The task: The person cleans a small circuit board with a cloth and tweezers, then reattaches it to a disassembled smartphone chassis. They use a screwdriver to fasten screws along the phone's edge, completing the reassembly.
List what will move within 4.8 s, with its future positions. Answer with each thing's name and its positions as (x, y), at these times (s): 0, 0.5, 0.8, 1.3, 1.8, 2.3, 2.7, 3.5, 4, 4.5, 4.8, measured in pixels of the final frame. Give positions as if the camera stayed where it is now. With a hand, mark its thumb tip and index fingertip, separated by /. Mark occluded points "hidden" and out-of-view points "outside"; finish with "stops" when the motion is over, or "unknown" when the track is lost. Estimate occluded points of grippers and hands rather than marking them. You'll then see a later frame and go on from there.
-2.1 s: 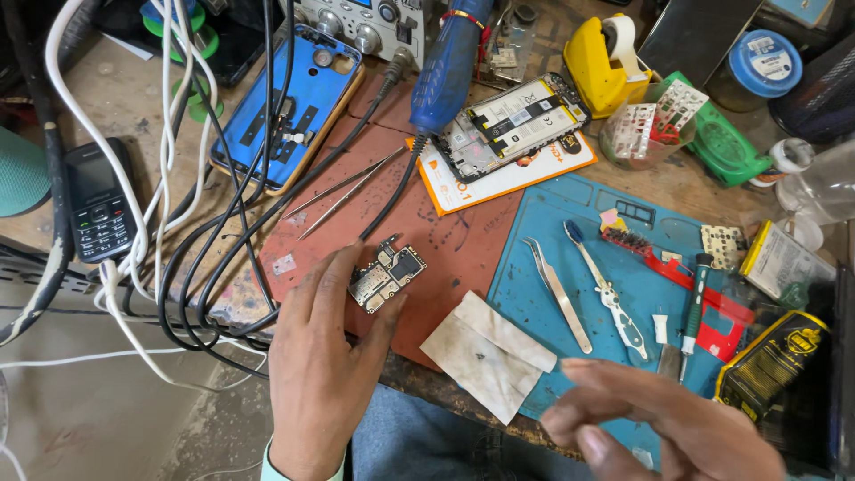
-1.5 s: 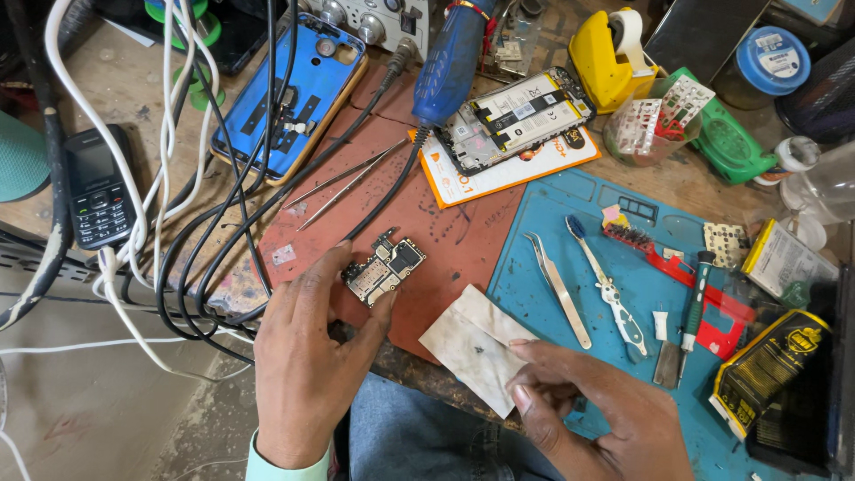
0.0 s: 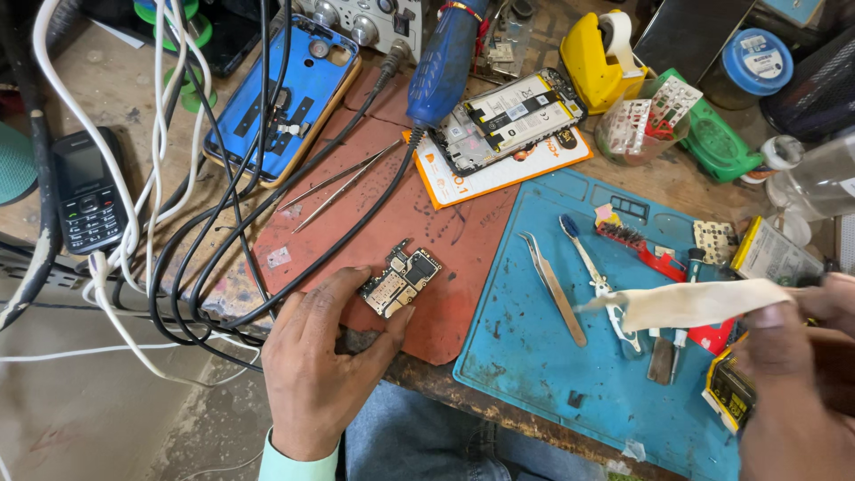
small phone circuit board: (401, 279) (399, 280) (400, 283) (400, 283) (400, 283) (400, 283) (400, 283) (400, 283) (392, 284) (389, 276) (387, 269)
stained white cloth: (695, 305) (545, 319) (546, 319) (546, 319) (546, 319) (546, 319) (672, 294) (613, 303) stops
red-handled brush: (653, 255) (653, 255) (653, 255) (653, 255) (653, 255) (653, 255) (653, 255) (653, 247) (684, 232) (639, 236) (639, 236)
left hand: (403, 313)/(361, 271) (403, 313)/(363, 271) (359, 296)/(325, 269) (279, 178)/(243, 143) (351, 261)/(338, 259) (459, 346)/(429, 365) (450, 344)/(424, 346) (398, 319)/(359, 276) (394, 320)/(356, 278) (389, 313)/(349, 268) (389, 304)/(339, 258)
right hand: (746, 313)/(786, 295) (606, 326)/(626, 301) (563, 369)/(595, 345) (558, 392)/(581, 375) (529, 475)/(537, 475) (602, 374)/(643, 316) (687, 310)/(705, 294) (624, 239)/(651, 212) (651, 228)/(679, 218) (599, 240)/(624, 218) (599, 239)/(624, 222)

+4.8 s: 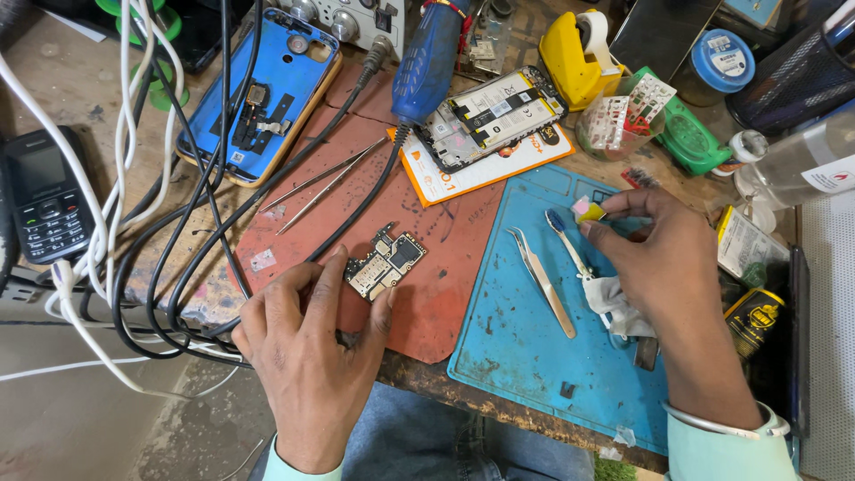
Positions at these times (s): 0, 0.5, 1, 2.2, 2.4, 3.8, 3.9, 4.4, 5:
curved-tip metal tweezers: (542, 281) (542, 281) (522, 250) (534, 317) (535, 310) (529, 323) (529, 323) (532, 311) (526, 317)
small yellow and pink piece: (588, 210) (442, 305) (457, 296) stops
left hand: (388, 299)/(336, 253) (387, 314)/(365, 284) (425, 314)/(422, 267) (491, 413)/(432, 316) (489, 416)/(438, 311) (492, 419)/(441, 314) stops
right hand: (587, 228)/(610, 212) (456, 294)/(442, 270) (535, 293)/(550, 256) (508, 320)/(507, 293) (509, 317)/(505, 296) (495, 325)/(494, 306) (495, 326)/(495, 307) (499, 317)/(500, 300) (493, 324)/(490, 306)

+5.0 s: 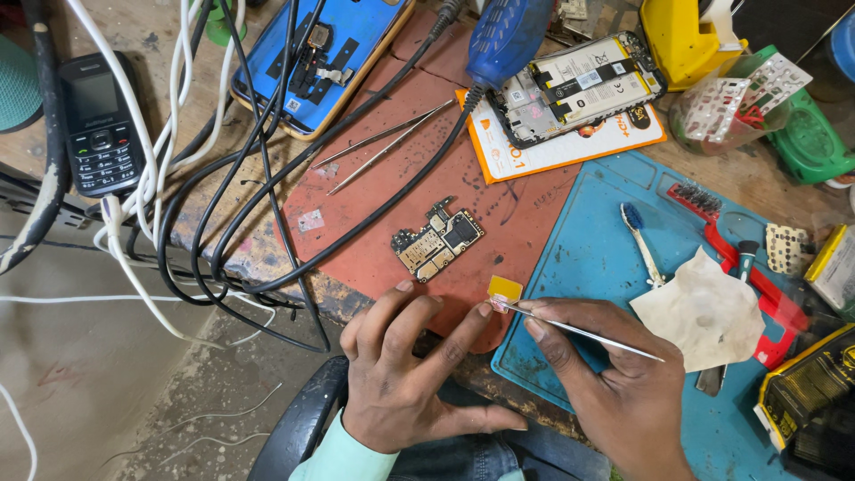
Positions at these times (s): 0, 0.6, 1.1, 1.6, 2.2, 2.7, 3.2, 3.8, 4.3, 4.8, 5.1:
curved-tip metal tweezers: (585, 333) (596, 329) (592, 339) (590, 346) (586, 362) (407, 446) (369, 439) (557, 401) (601, 340) (612, 351) (622, 351)
left hand: (525, 431)/(485, 312) (524, 429)/(483, 313) (524, 430)/(484, 313) (525, 429)/(484, 311) (519, 449)/(443, 315) outside/(352, 356) (280, 445)/(303, 366) (233, 323)/(229, 309) (440, 326)/(434, 286) (504, 319)/(516, 271) (515, 319)/(518, 263)
right hand: (538, 330)/(537, 309) (548, 327)/(555, 304) (545, 332)/(548, 313) (544, 340)/(547, 317) (532, 354)/(540, 330) (392, 433)/(364, 407) (360, 423)/(332, 399) (523, 382)/(533, 360) (553, 331)/(559, 309) (562, 334)/(573, 317) (570, 331)/(585, 315)

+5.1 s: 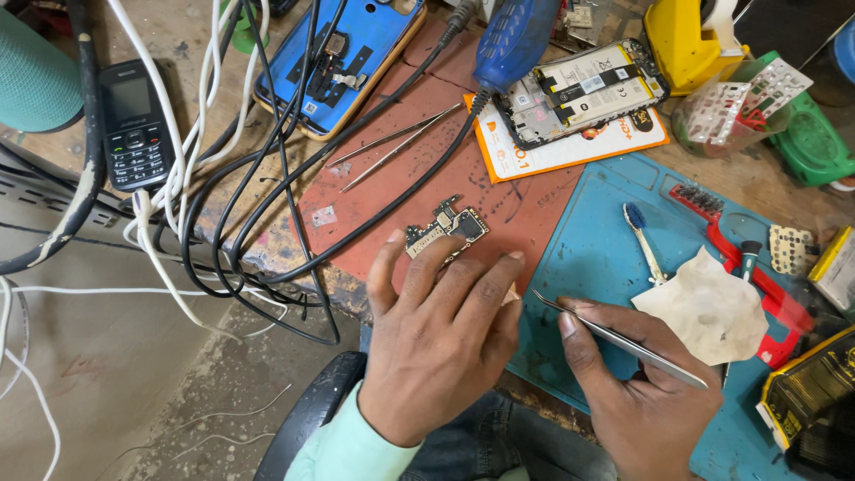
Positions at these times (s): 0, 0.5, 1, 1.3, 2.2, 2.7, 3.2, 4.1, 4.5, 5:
curved-tip metal tweezers: (621, 341) (611, 343) (591, 342) (584, 337) (579, 339) (577, 341) (589, 337) (575, 347) (588, 324) (591, 325)
small yellow and pink piece: (510, 294) (502, 300) (496, 298) stops
left hand: (515, 307)/(518, 252) (509, 313)/(509, 258) (502, 321)/(474, 292) (501, 319)/(475, 299) (498, 320)/(475, 297) (497, 321)/(471, 298) (497, 324)/(472, 301) (264, 340)/(234, 331) (495, 334)/(460, 304) (499, 324)/(469, 300)
right hand: (570, 322)/(585, 306) (560, 324)/(575, 305) (541, 328)/(556, 308) (535, 322)/(551, 300) (533, 323)/(540, 299) (530, 325)/(536, 303) (536, 328)/(542, 309) (515, 335)/(523, 317) (542, 313)/(553, 293) (541, 317)/(552, 294)

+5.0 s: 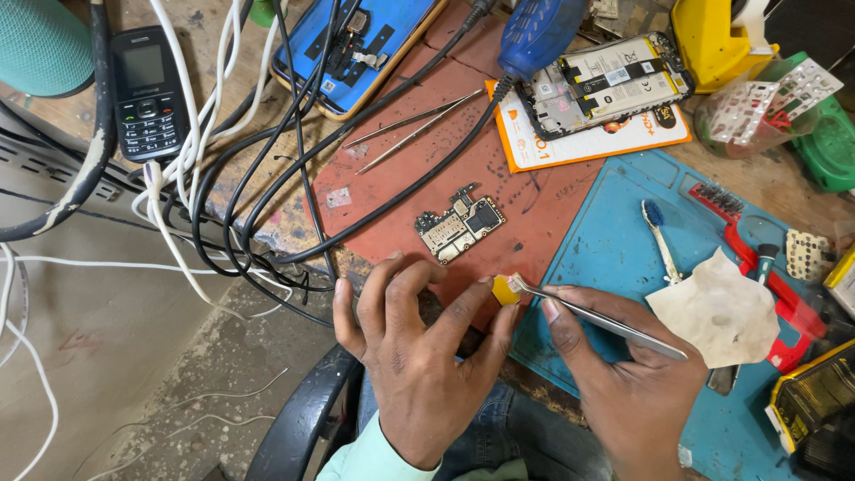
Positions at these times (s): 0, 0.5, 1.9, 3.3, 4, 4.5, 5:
stained white cloth: (716, 310) (716, 310) (716, 310) (716, 310) (716, 310) (710, 310) (771, 375)
curved-tip metal tweezers: (604, 322) (592, 320) (426, 438) (591, 315) (651, 305) (560, 271) (560, 271)
left hand: (512, 317)/(483, 291) (513, 314)/(484, 291) (272, 341)/(221, 316) (509, 309)/(490, 283) (508, 309)/(505, 283) (504, 312)/(488, 282) (507, 313)/(496, 281)
right hand: (554, 312)/(565, 289) (548, 312)/(558, 289) (392, 416)/(402, 396) (550, 311)/(560, 293) (615, 295)/(604, 289) (748, 333)/(774, 318) (747, 333)/(732, 325)

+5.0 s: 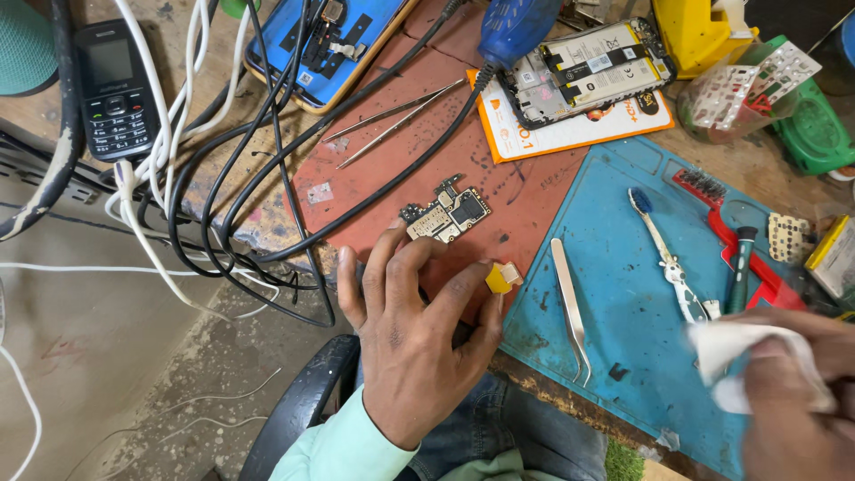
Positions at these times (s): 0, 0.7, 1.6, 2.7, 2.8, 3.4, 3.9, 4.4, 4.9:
stained white cloth: (755, 354) (507, 289) (524, 286) (527, 275) (529, 280) (530, 290) (524, 289) (531, 286) (530, 266)
small yellow and pink piece: (502, 277) (486, 270) (490, 276) (490, 271) (491, 273) (486, 271) (482, 266) (487, 274) (490, 277)
right hand: (732, 314)/(717, 307) (532, 326)/(508, 273) (537, 318)/(509, 271) (531, 313)/(509, 268) (538, 317)/(514, 267) (520, 345)/(512, 279) (522, 347)/(504, 277) (525, 352)/(508, 277) (535, 337)/(514, 287)

